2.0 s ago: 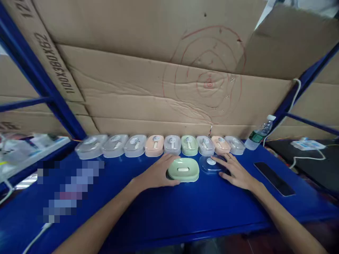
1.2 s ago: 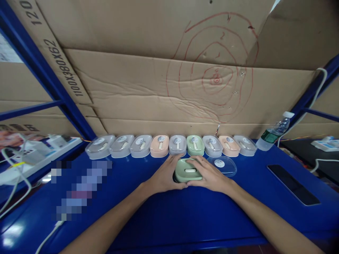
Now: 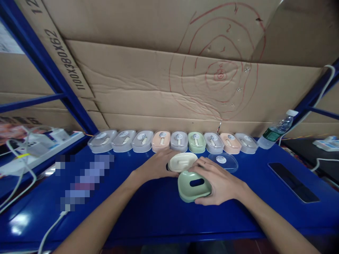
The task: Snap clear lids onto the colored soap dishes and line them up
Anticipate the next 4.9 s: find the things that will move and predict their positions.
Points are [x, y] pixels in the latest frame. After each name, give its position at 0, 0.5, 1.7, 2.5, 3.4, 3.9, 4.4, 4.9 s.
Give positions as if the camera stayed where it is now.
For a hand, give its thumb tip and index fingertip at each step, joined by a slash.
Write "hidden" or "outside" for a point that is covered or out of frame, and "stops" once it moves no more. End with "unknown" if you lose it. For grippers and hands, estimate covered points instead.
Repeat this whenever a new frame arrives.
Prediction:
green soap dish tray: [194, 186] [193, 186] [188, 166] [189, 166] [189, 168] [190, 170] [190, 171] [203, 171]
cream soap dish base: [183, 162] [182, 162] hidden [190, 178] hidden hidden hidden hidden
clear lid with round sticker: [224, 163] [224, 163] [224, 163] [219, 163] [194, 164] [190, 167] [190, 168] [203, 167]
left hand: [182, 176]/[185, 156] [179, 175]/[184, 154] [182, 183]/[181, 150] [183, 181]/[184, 153] [186, 185]/[182, 150] [186, 185]/[186, 153] [187, 183]/[189, 155] [186, 185]/[185, 150]
right hand: [196, 205]/[187, 174] [199, 206]/[189, 170] [189, 180]/[187, 165] [222, 175]/[214, 154] [196, 176]/[191, 153] [193, 181]/[186, 159] [192, 185]/[187, 160] [205, 184]/[203, 161]

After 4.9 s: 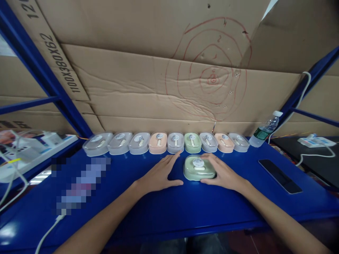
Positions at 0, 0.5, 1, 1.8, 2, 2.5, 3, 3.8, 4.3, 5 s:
green soap dish tray: [199, 169] [251, 169] [247, 164] [244, 162] stops
clear lid with round sticker: [199, 166] [250, 166] [247, 162] [244, 160] stops
gray soap dish tray: [239, 143] [239, 143] [239, 143] [237, 141] [237, 141] [241, 132] [182, 174] [179, 171] [176, 167] [180, 169]
clear lid with round sticker: [239, 140] [239, 140] [239, 140] [237, 138] [237, 139] [242, 129] [182, 170] [205, 153] [208, 162] [212, 161]
right hand: [201, 182]/[199, 160] [251, 177]/[253, 162] [252, 173]/[248, 155] [234, 144]/[239, 138] [233, 145]/[239, 137] [244, 137]/[245, 126] [194, 186]/[176, 162] [205, 164]/[200, 144] [214, 174]/[203, 154] [182, 185]/[177, 163]

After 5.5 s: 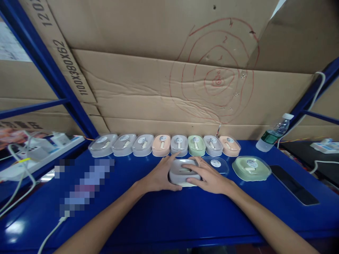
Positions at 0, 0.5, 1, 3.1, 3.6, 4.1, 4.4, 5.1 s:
gray soap dish tray: [183, 171] [194, 157] [183, 172] stops
cream soap dish base: [185, 184] [185, 174] [182, 185] hidden hidden hidden hidden hidden
clear lid with round sticker: [217, 166] [217, 166] [217, 166] [217, 166] [212, 166] [207, 163] [187, 166] [187, 168]
left hand: [182, 191]/[181, 152] [179, 190]/[179, 149] [178, 190]/[178, 150] [179, 189]/[183, 162] [180, 188]/[183, 159] stops
right hand: [187, 181]/[181, 166] [199, 161]/[193, 154] [187, 184]/[181, 168] unknown

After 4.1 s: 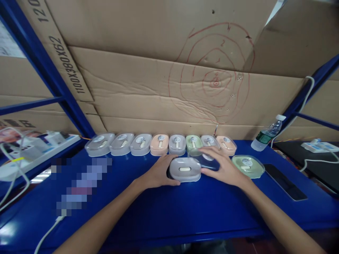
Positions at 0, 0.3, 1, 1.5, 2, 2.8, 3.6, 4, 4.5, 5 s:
green soap dish tray: [248, 167] [248, 167] [248, 167] [248, 167] [248, 167] [248, 167] [244, 172] [243, 171] [241, 168] [246, 166]
gray soap dish tray: [185, 169] [184, 170] [184, 169] [183, 169] [183, 170] [185, 170] [196, 170] [215, 173] [217, 174] [236, 179]
clear lid with round sticker: [204, 162] [185, 165] [185, 167] [184, 166] [183, 167] [187, 167] [196, 167] [215, 170] [218, 171] [236, 176]
left hand: [181, 185]/[181, 157] [182, 185]/[182, 156] [181, 186]/[180, 157] [182, 185]/[179, 156] [182, 185]/[181, 156] [183, 185]/[184, 155] [187, 180]/[194, 160] [202, 181]/[212, 162] [210, 185]/[215, 163] [222, 180]/[236, 164]
right hand: [200, 169]/[197, 151] [180, 176]/[177, 157] [181, 180]/[177, 161] [181, 181]/[175, 161] [181, 181]/[175, 162] [188, 169]/[186, 151] [244, 172]/[242, 160] [241, 173]/[241, 159] [240, 169]/[238, 157] [247, 170]/[249, 159]

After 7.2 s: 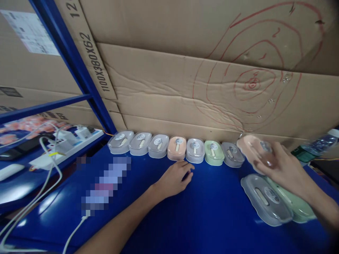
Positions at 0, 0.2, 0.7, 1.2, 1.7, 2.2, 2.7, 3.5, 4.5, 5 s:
peach soap dish tray: [257, 153] [222, 193] [207, 195] [209, 192] [208, 189] [198, 176] [198, 175] [205, 177] [210, 170] [205, 176]
cream soap dish base: hidden hidden hidden hidden hidden hidden hidden hidden [204, 182] [203, 190]
clear lid with round sticker: [260, 150] [223, 190] [207, 191] [209, 188] [209, 185] [222, 198] [204, 212] [208, 216] stops
left hand: [192, 173]/[196, 172] [195, 171]/[199, 169] [202, 214]/[214, 184] [205, 211]/[209, 172] [203, 209]/[205, 167] [198, 194]/[200, 164] [195, 192]/[198, 161] [201, 193]/[202, 161] [200, 194]/[200, 158] [197, 194]/[199, 159]
right hand: [253, 165]/[255, 147] [237, 209]/[220, 173] [217, 212]/[206, 179] [210, 205]/[205, 177] [211, 205]/[206, 175] [223, 214]/[217, 180] [210, 240]/[201, 197] [208, 189]/[203, 171] [221, 172]/[212, 166] [211, 184]/[205, 172]

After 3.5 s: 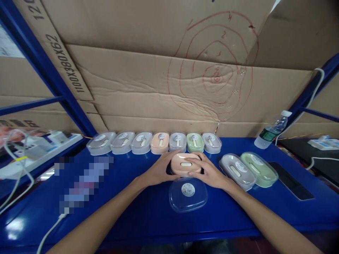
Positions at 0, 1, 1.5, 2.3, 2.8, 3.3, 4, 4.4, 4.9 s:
peach soap dish tray: [186, 164] [190, 157] [187, 163] [187, 164] [186, 165] [184, 164] [186, 168] [189, 171] [189, 171]
cream soap dish base: hidden [186, 169] [186, 176] [187, 177] hidden hidden hidden hidden hidden
clear lid with round sticker: [188, 194] [188, 194] [188, 194] [188, 194] [188, 194] [188, 194] [195, 171] [190, 167] [189, 168]
left hand: [183, 179]/[183, 150] [183, 179]/[181, 148] [180, 180]/[180, 149] [180, 178]/[185, 154] [182, 179]/[184, 157] [183, 179]/[185, 155] [183, 184]/[183, 156] [183, 189]/[183, 154] [184, 188]/[184, 159]
right hand: [189, 174]/[184, 159] [199, 156]/[193, 154] [191, 169]/[186, 160] [191, 173]/[184, 165] [193, 173]/[184, 164] [194, 194]/[184, 174] [194, 185]/[191, 162] [189, 180]/[184, 166] [189, 182]/[183, 166]

